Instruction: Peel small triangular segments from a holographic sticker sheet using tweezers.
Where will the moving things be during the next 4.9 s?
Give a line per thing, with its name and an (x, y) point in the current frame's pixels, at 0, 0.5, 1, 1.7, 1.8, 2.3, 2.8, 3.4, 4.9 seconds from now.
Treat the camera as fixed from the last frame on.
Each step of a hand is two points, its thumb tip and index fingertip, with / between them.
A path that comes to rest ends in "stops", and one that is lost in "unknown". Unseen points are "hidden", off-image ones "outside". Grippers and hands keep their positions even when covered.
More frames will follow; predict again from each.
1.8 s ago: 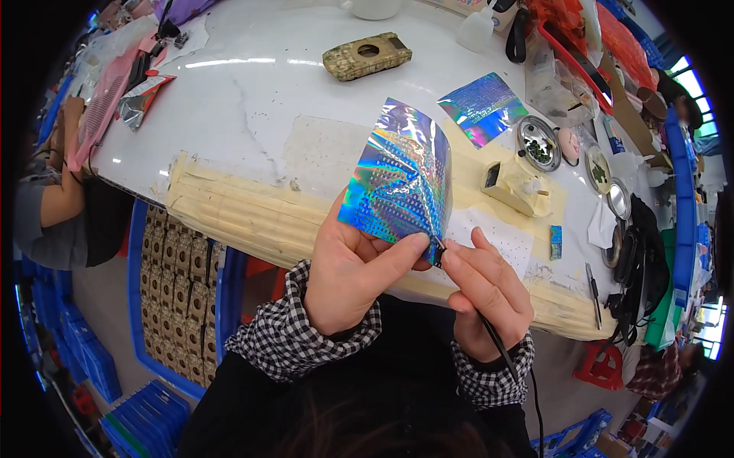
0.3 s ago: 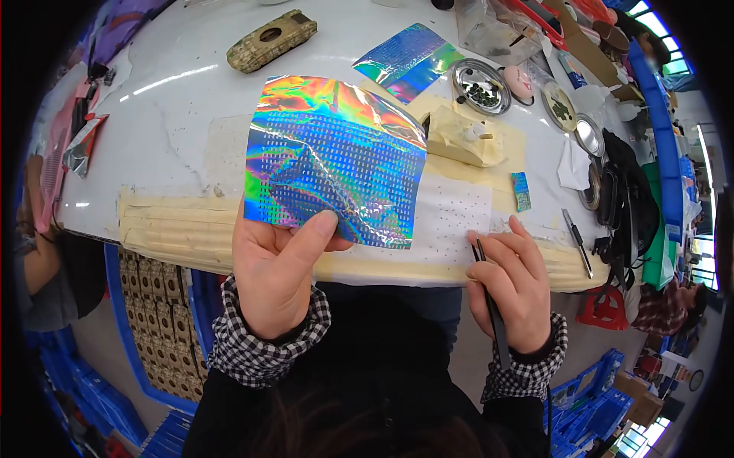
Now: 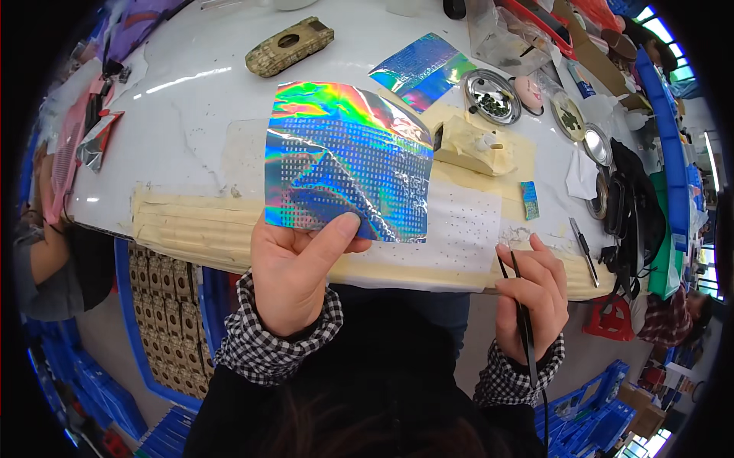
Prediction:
black tweezers: (523, 317) (433, 317) (435, 313) (436, 312) (436, 313) (435, 309) stops
left hand: (346, 224)/(339, 190) (354, 224)/(350, 192) (354, 224)/(347, 190) (361, 228)/(339, 172) (359, 227)/(336, 170) (359, 227)/(334, 171) (360, 226)/(333, 171) (358, 227)/(330, 169) (358, 227)/(336, 174)
right hand: (494, 291)/(502, 283) (382, 306)/(389, 273) (382, 299)/(394, 264) (383, 300)/(394, 264) (382, 298)/(392, 265) (385, 292)/(392, 263) (383, 295)/(394, 262) (385, 299)/(392, 265) (384, 301)/(392, 248)

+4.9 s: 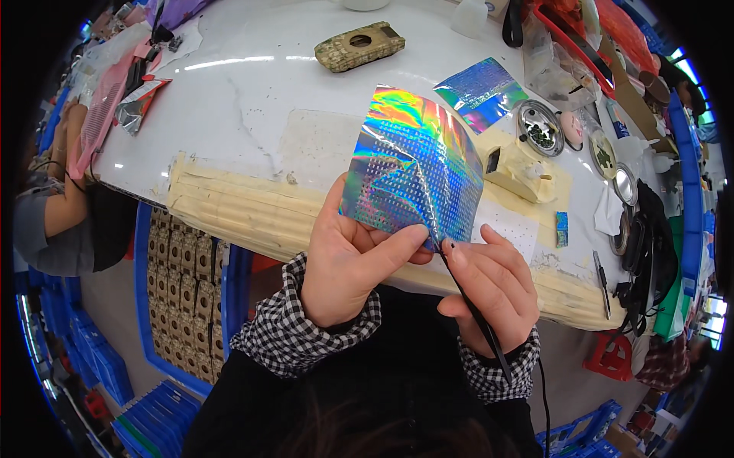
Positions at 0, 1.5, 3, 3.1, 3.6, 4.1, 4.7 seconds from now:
black tweezers: (475, 314) (494, 319) (551, 325) (534, 328) (479, 319) (474, 316) (476, 311)
left hand: (416, 232)/(399, 179) (418, 231)/(397, 180) (406, 232)/(407, 201) (407, 230)/(410, 203) (413, 230)/(416, 202) (412, 230)/(413, 196) (417, 231)/(407, 192)
right hand: (429, 305)/(447, 255) (450, 307)/(460, 262) (532, 302)/(537, 290) (512, 307)/(516, 292) (450, 297)/(447, 269) (446, 293)/(443, 265) (449, 287)/(443, 260)

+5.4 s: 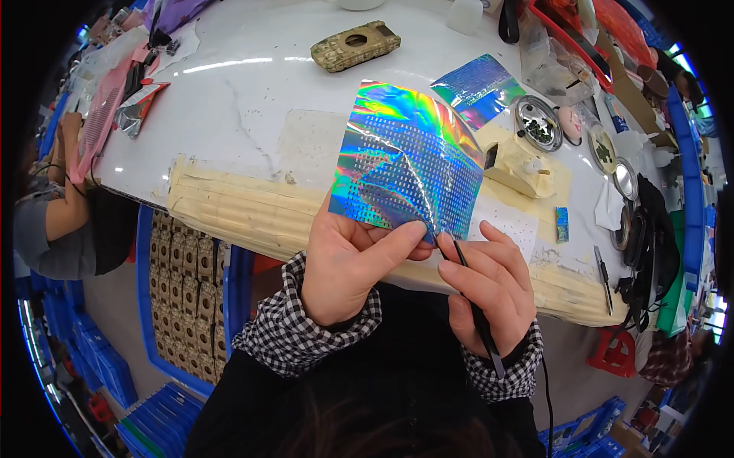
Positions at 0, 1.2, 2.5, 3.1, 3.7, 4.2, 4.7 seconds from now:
black tweezers: (478, 309) (477, 305) (540, 320) (532, 327) (485, 323) (475, 313) (476, 311)
right hand: (447, 288)/(442, 262) (443, 285)/(445, 254) (528, 297)/(528, 274) (525, 313)/(528, 297) (452, 301)/(453, 284) (444, 288)/(444, 270) (444, 287)/(443, 272)

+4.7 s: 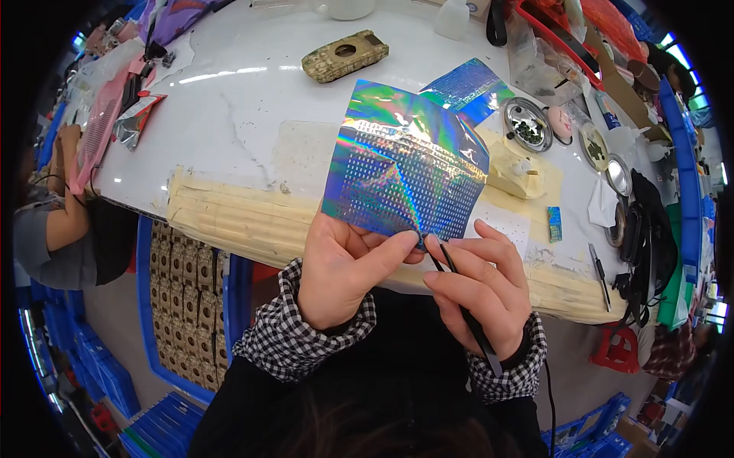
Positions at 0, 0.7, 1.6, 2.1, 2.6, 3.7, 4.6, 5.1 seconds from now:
black tweezers: (468, 313) (469, 312) (497, 298) (542, 315) (538, 320) (533, 334) (471, 309) (472, 303)
left hand: (409, 235)/(408, 207) (407, 237)/(408, 210) (408, 236)/(405, 205) (398, 229)/(393, 203) (397, 230)/(390, 202) (394, 232)/(391, 193) (405, 235)/(394, 191) (407, 238)/(389, 188)
right hand: (436, 289)/(434, 275) (430, 295)/(431, 276) (451, 310)/(471, 251) (521, 295)/(527, 278) (521, 295)/(525, 279) (524, 307)/(524, 294) (438, 281)/(437, 261) (440, 274)/(435, 257)

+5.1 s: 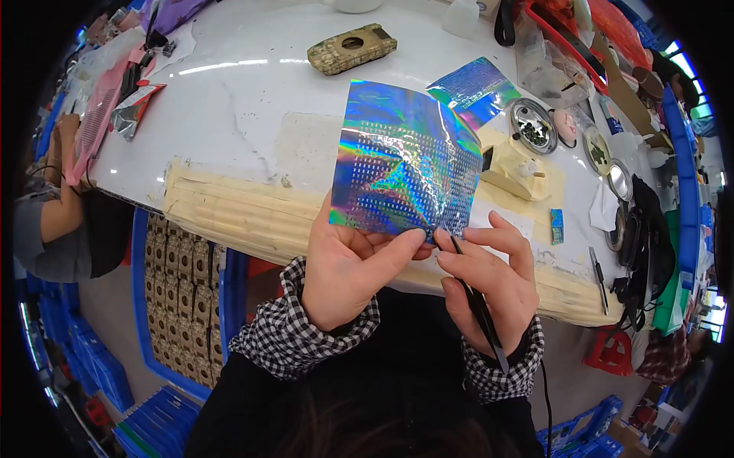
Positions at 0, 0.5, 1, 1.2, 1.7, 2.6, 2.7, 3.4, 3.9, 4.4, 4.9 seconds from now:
black tweezers: (477, 303) (484, 302) (491, 296) (491, 296) (504, 302) (526, 327) (524, 329) (546, 332) (482, 317) (479, 313) (481, 322)
left hand: (413, 236)/(396, 185) (414, 235)/(395, 181) (414, 235)/(398, 182) (415, 235)/(399, 182) (415, 237)/(396, 180) (400, 231)/(397, 199) (400, 229)/(397, 201) (407, 231)/(399, 195) (414, 235)/(394, 183) (417, 236)/(400, 182) (413, 236)/(415, 208)
right hand: (444, 273)/(442, 257) (450, 272)/(446, 257) (451, 281)/(450, 256) (451, 279)/(451, 255) (462, 282)/(465, 259) (521, 298)/(520, 285) (520, 303)/(520, 288) (523, 306)/(529, 295) (448, 289)/(450, 271) (449, 283)/(446, 268) (449, 293)/(451, 278)

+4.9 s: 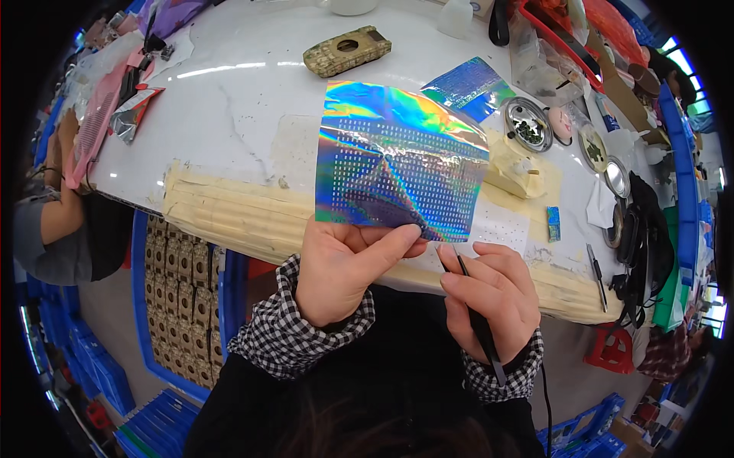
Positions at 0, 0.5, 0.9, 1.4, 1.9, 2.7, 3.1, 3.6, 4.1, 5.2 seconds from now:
large holographic sticker sheet: (400, 161) (395, 171) (399, 169) (399, 169) (400, 172) (399, 172) (399, 174) (397, 174) stops
black tweezers: (477, 319) (472, 308) (472, 308) (473, 304) (483, 300) (483, 300) (488, 299) (489, 295) (494, 276) (553, 282)
left hand: (408, 235)/(409, 208) (408, 233)/(404, 195) (409, 230)/(404, 192) (409, 231)/(406, 196) (408, 232)/(406, 199) (408, 234)/(405, 197) (409, 234)/(408, 200) (408, 234)/(406, 201) (408, 235)/(408, 199) (401, 232)/(401, 207)
right hand: (445, 291)/(446, 276) (440, 277)/(440, 260) (441, 276)/(438, 257) (447, 273)/(442, 256) (444, 279)/(444, 259) (441, 282)/(444, 257) (445, 285)/(448, 261) (441, 301)/(452, 251) (459, 279)/(455, 240) (531, 263)/(524, 251)

